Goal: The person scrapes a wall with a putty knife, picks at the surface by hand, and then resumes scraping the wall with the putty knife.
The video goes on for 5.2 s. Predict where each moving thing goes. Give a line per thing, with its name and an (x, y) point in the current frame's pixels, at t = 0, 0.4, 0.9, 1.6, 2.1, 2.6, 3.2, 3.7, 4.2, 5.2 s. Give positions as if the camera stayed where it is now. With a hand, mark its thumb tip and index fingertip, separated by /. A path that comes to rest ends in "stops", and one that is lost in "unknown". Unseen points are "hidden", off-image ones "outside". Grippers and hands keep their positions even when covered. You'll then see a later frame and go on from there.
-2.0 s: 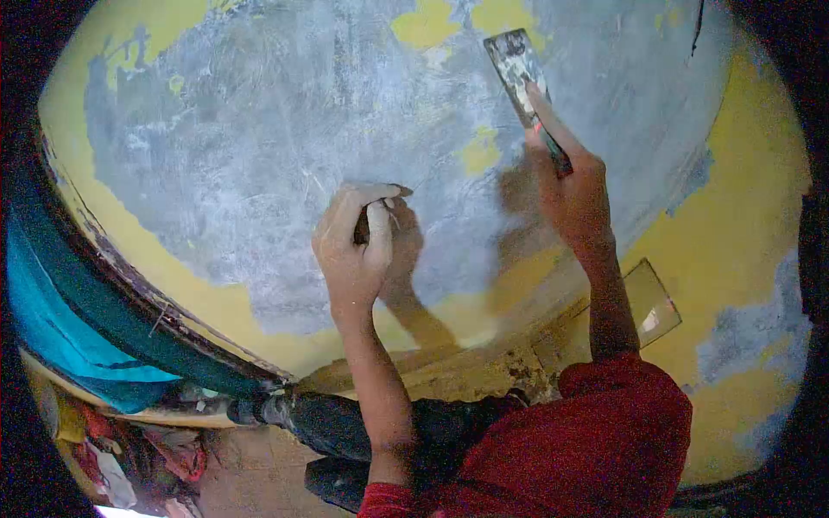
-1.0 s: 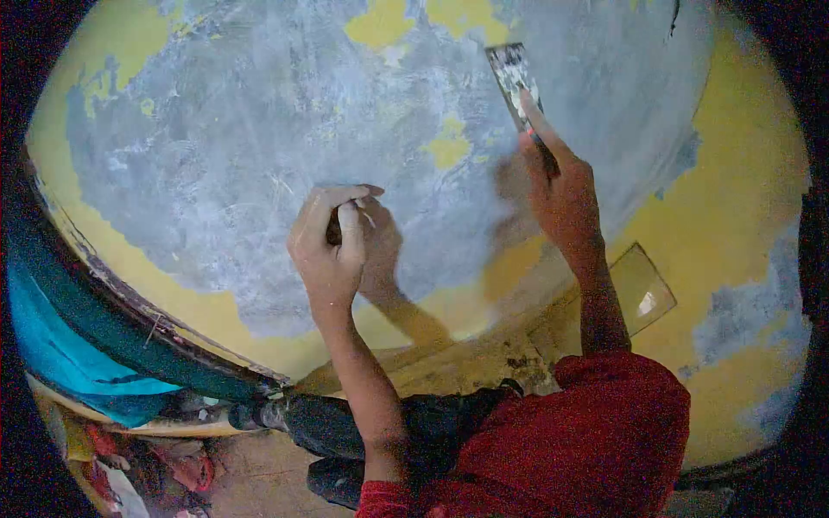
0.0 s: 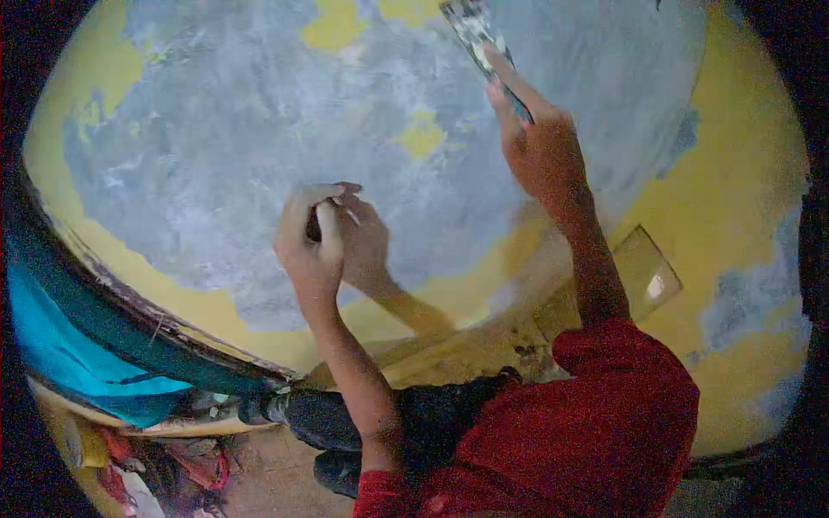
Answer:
putty knife with green and orange handle: (490, 58) (494, 90) (494, 72) (484, 69) (476, 68) (456, 40) (462, 64) (456, 57) (443, 66) (441, 64)
right hand: (497, 93)/(495, 49) (499, 124)/(500, 87) (499, 107)/(499, 70) (500, 97)/(489, 58) (493, 99)/(483, 59) (468, 75)/(457, 32) (472, 99)/(462, 62) (466, 92)/(460, 54) (456, 99)/(444, 60) (451, 97)/(437, 54)

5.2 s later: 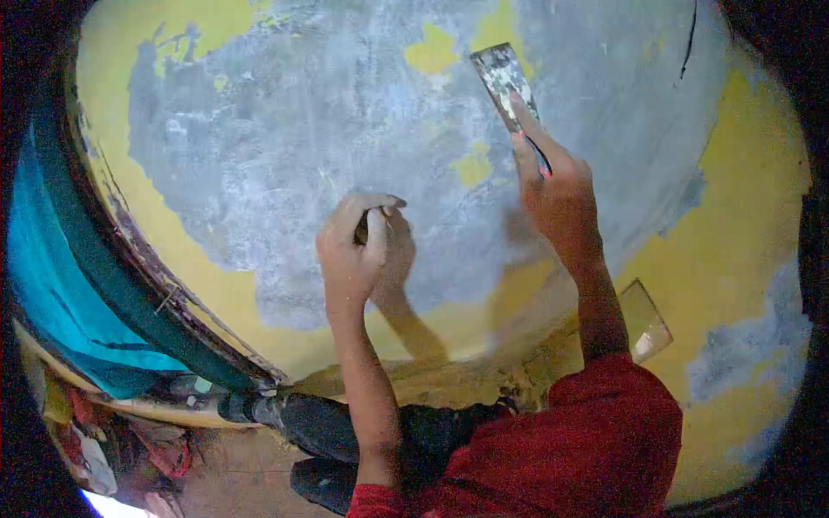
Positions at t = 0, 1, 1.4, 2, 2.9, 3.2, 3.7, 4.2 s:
putty knife with green and orange handle: (513, 109) (514, 116) (501, 118) (498, 102) (498, 109) (502, 111) (502, 110) (508, 105)
small scraper with dark handle: (364, 223) (365, 223) (367, 222) (364, 221) (365, 223) (365, 223) (367, 223) (434, 237)
left hand: (371, 208)/(389, 203) (372, 208)/(388, 203) (375, 205)/(391, 201) (372, 204)/(387, 199) (373, 210)/(389, 205) (372, 209)/(388, 204) (374, 209)/(390, 202) (446, 230)/(453, 227)
right hand: (516, 139)/(511, 99) (518, 145)/(515, 109) (513, 156)/(507, 118) (514, 138)/(503, 103) (513, 146)/(501, 109) (514, 145)/(506, 105) (516, 147)/(509, 111) (523, 144)/(516, 106)

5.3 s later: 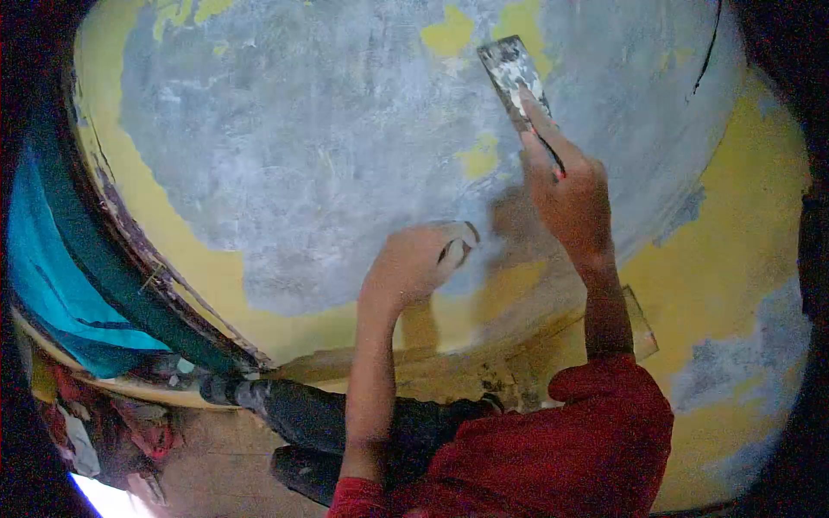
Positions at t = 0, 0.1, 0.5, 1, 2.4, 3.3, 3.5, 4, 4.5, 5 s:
putty knife with green and orange handle: (523, 104) (523, 99) (522, 97) (518, 97) (418, 232) (393, 240) (382, 226) (385, 221) (471, 123) (473, 84)
small scraper with dark handle: (449, 249) (445, 247) (437, 242) (433, 240) hidden (360, 240) (351, 234) (357, 241) (369, 244) (358, 238)
left hand: (458, 246)/(464, 244) (454, 244)/(461, 242) (448, 240)/(462, 235) (444, 239)/(453, 235) (396, 258)/(386, 236) (380, 260)/(376, 252) (363, 250)/(365, 248) (377, 233)/(376, 237) (386, 245)/(383, 242) (378, 236)/(378, 233)
right hand: (531, 137)/(526, 98) (534, 131)/(529, 93) (530, 134)/(524, 93) (526, 132)/(520, 92) (410, 246)/(423, 206) (403, 253)/(408, 229) (399, 249)/(405, 220) (405, 255)/(403, 243) (497, 131)/(497, 118) (488, 93)/(502, 89)

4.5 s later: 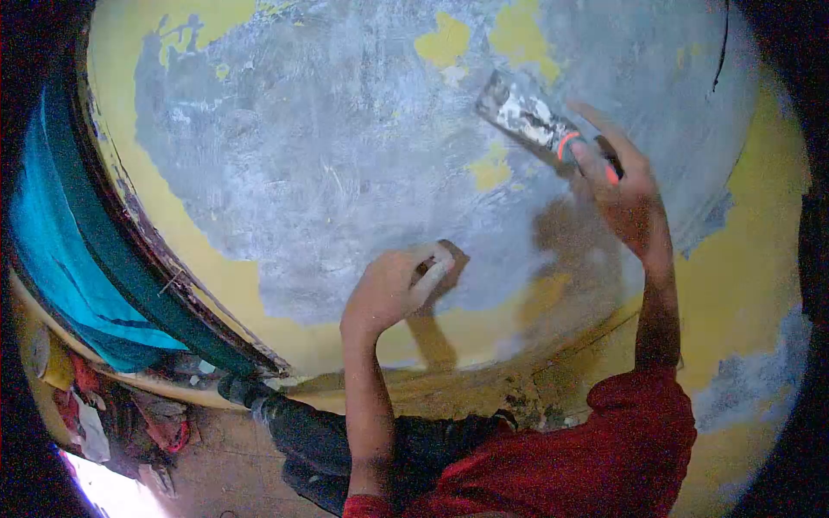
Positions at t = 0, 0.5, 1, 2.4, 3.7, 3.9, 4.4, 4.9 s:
putty knife with green and orange handle: (549, 129) (552, 84) (550, 69) (534, 120) (503, 109) (485, 109) (481, 69) (488, 172)
small scraper with dark handle: (426, 265) (415, 258) (420, 252) (409, 258) (413, 251) (396, 252) (396, 250) (386, 248)
left hand: (446, 267)/(442, 263) (440, 257)/(438, 253) (444, 249)/(445, 250) (432, 260)/(429, 255) (435, 251)/(436, 247) (417, 254)/(419, 252) (418, 248)/(422, 246) (406, 247)/(410, 245)
right hand: (581, 140)/(576, 125) (573, 95)/(581, 92) (576, 80)/(577, 53) (557, 161)/(553, 108) (524, 153)/(512, 102) (510, 149)/(498, 100) (503, 115)/(493, 74) (516, 211)/(513, 165)

